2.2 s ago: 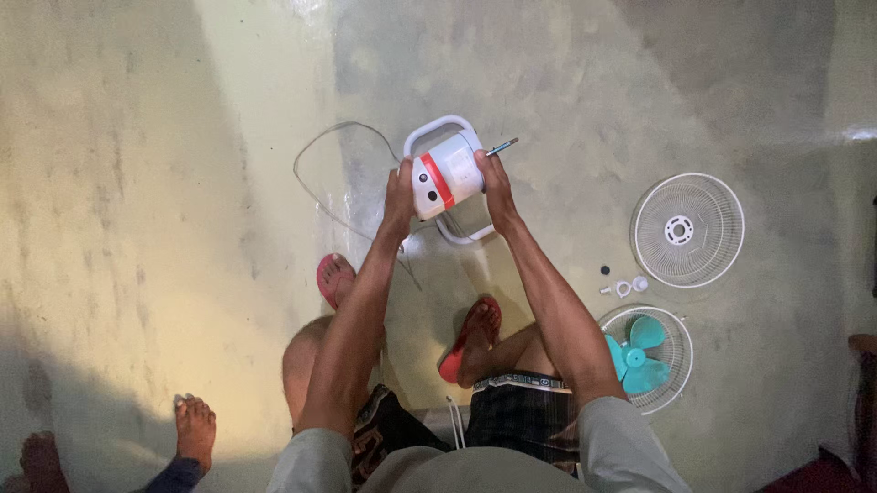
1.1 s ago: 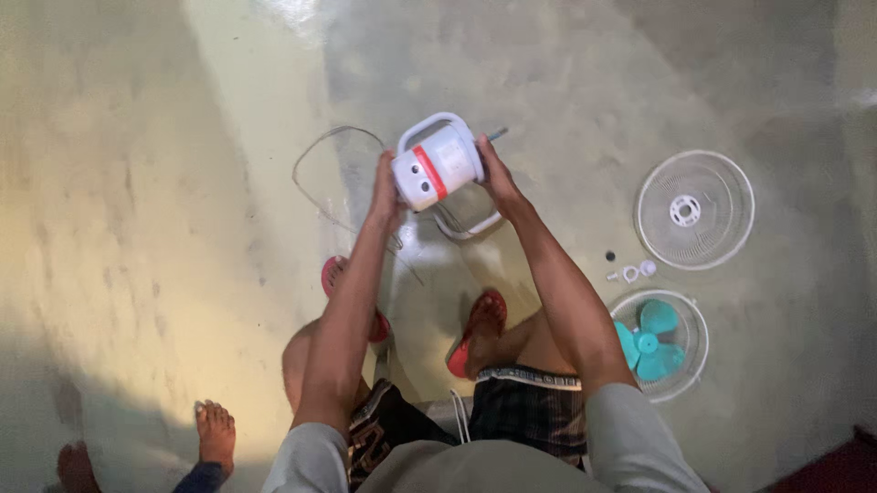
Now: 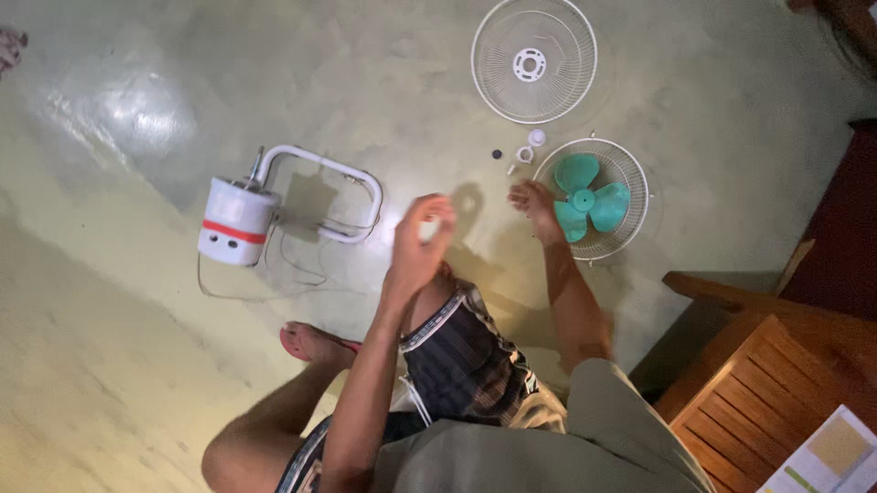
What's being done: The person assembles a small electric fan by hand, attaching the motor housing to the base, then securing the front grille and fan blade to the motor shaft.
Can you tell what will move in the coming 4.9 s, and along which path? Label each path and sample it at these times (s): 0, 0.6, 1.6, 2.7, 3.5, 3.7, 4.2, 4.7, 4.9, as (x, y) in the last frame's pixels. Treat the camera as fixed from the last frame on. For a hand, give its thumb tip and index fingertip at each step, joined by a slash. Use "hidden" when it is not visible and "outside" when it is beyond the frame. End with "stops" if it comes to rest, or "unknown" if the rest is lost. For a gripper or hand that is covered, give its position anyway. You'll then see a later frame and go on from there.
white fan motor with red stripe on tubular stand: (237, 223) (237, 223) (237, 223) (237, 223) (237, 223) (236, 203) (247, 201) (241, 203) (239, 202)
small white oscillation knob: (511, 168) (511, 168) (520, 164) (291, 229) (192, 238) (199, 232) stops
left hand: (448, 221)/(443, 202) (502, 226)/(497, 221) (512, 218)/(507, 211) (311, 235)/(281, 214) (208, 233)/(206, 228) (216, 229)/(210, 223) (223, 226)/(214, 221) stops
right hand: (522, 177)/(517, 178) (510, 178)/(508, 175) (505, 171)/(509, 155) (324, 228)/(318, 212) (269, 242)/(275, 241) (259, 237)/(268, 227) (265, 244)/(280, 229) (262, 231)/(267, 224) (262, 230)/(265, 228)

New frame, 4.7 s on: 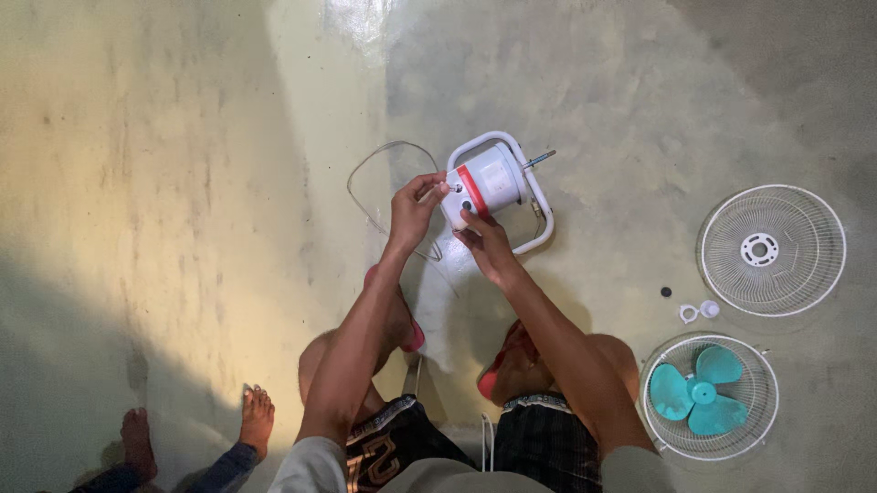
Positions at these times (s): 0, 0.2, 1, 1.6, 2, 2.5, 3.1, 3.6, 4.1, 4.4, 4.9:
left hand: (445, 187)/(442, 176) (449, 188)/(447, 180) (461, 192)/(459, 180) (439, 176)/(444, 154) (446, 186)/(448, 161) (455, 202)/(427, 137) (441, 178)/(440, 169) (455, 189)/(442, 175) (459, 188)/(449, 175) (457, 185)/(448, 172) (454, 194)/(460, 182)

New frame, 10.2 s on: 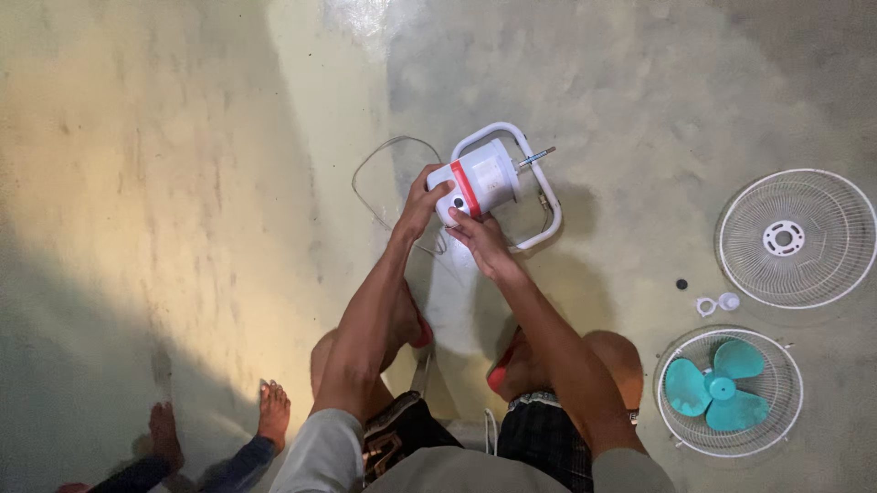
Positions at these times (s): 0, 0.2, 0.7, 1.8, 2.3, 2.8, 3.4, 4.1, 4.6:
round black speed knob: (681, 283) (681, 283) (681, 283) (681, 283) (681, 283) (681, 283) (694, 267) (672, 255) (639, 236)
left hand: (450, 184)/(449, 169) (448, 186)/(449, 172) (416, 185)/(422, 182) (405, 200)/(409, 197) (451, 237)/(441, 213) (656, 338)/(671, 328) (662, 337)/(671, 329) (669, 330)/(684, 320) (597, 318)/(605, 310)
right hand: (455, 213)/(458, 203) (457, 212)/(459, 202) (465, 220)/(472, 210) (504, 201)/(536, 160) (624, 210)/(646, 188) (663, 284)/(678, 274) (665, 279)/(679, 254) (649, 241)/(653, 238) (639, 229)/(622, 216)

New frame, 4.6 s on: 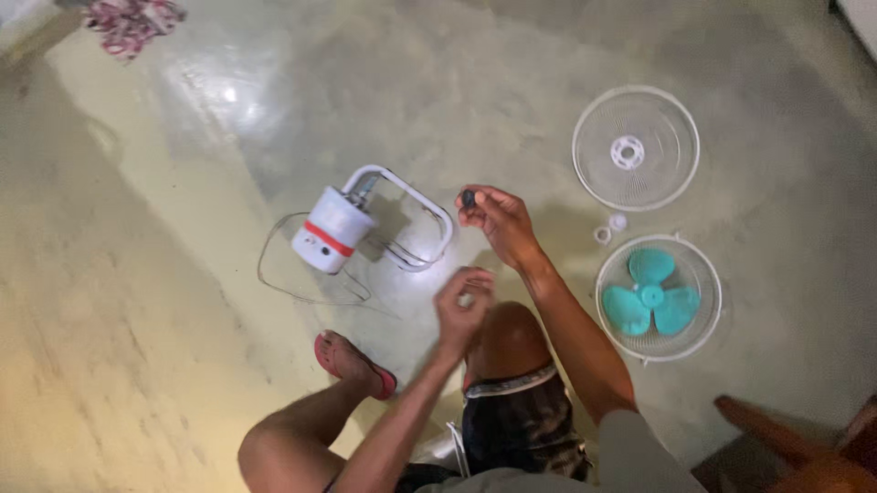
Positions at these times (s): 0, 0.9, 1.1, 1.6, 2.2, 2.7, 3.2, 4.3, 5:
white fan motor with red stripe on tubular stand: (333, 231) (333, 231) (333, 231) (333, 231) (333, 231) (333, 231) (333, 231) (371, 216) (367, 217)
round black speed knob: (469, 199) (361, 234) (352, 235) (359, 233) (359, 241) (348, 245) (346, 236) (345, 246) (350, 244)
left hand: (484, 283)/(486, 273) (371, 251)/(346, 225) (363, 246)/(345, 223) (364, 247)/(354, 221) (369, 252)/(346, 230) (363, 253)/(338, 235) (346, 245)/(348, 225) (349, 253)/(344, 242) (355, 253)/(348, 240)
right hand: (480, 193)/(465, 189) (381, 216)/(373, 221) (383, 222)/(373, 224) (381, 232)/(376, 213) (381, 228)/(370, 220) (374, 231)/(356, 229) (372, 230)/(363, 224) (394, 203)/(407, 170) (386, 217)/(395, 181)

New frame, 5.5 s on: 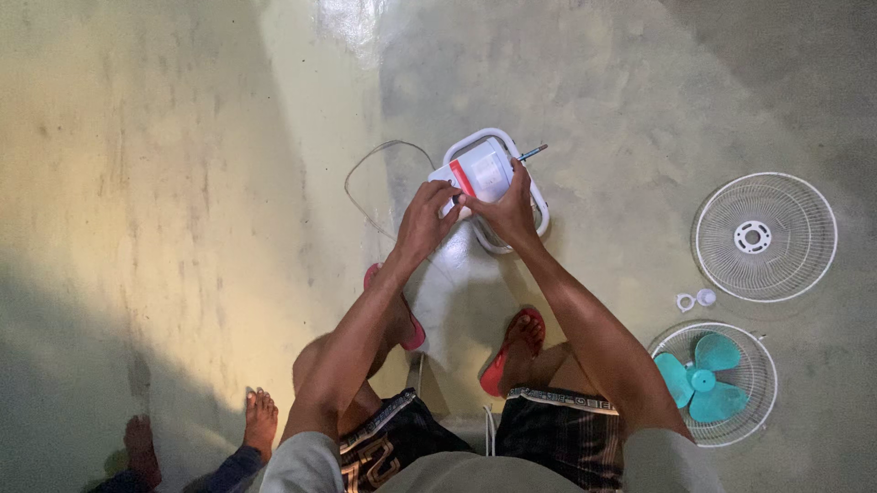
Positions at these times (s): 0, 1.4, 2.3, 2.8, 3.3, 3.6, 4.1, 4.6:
white fan motor with red stripe on tubular stand: (473, 177) (470, 181) (483, 199) (483, 199) (483, 199) (472, 199) (470, 204) (481, 191)
round black speed knob: (456, 199) hidden (478, 215) stops
left hand: (461, 203)/(458, 191) (453, 197)/(429, 179) (404, 186)/(411, 173) (397, 212)/(399, 200) (492, 225)/(473, 216) (485, 207)/(460, 199) (491, 214)/(474, 196) (477, 205)/(478, 182)
right hand: (463, 200)/(516, 159) (458, 203)/(514, 159) (581, 178)/(576, 177) (569, 187)/(571, 167) (585, 187)/(587, 168) (596, 190)/(597, 179) (592, 190)/(601, 181) (598, 191)/(609, 184)

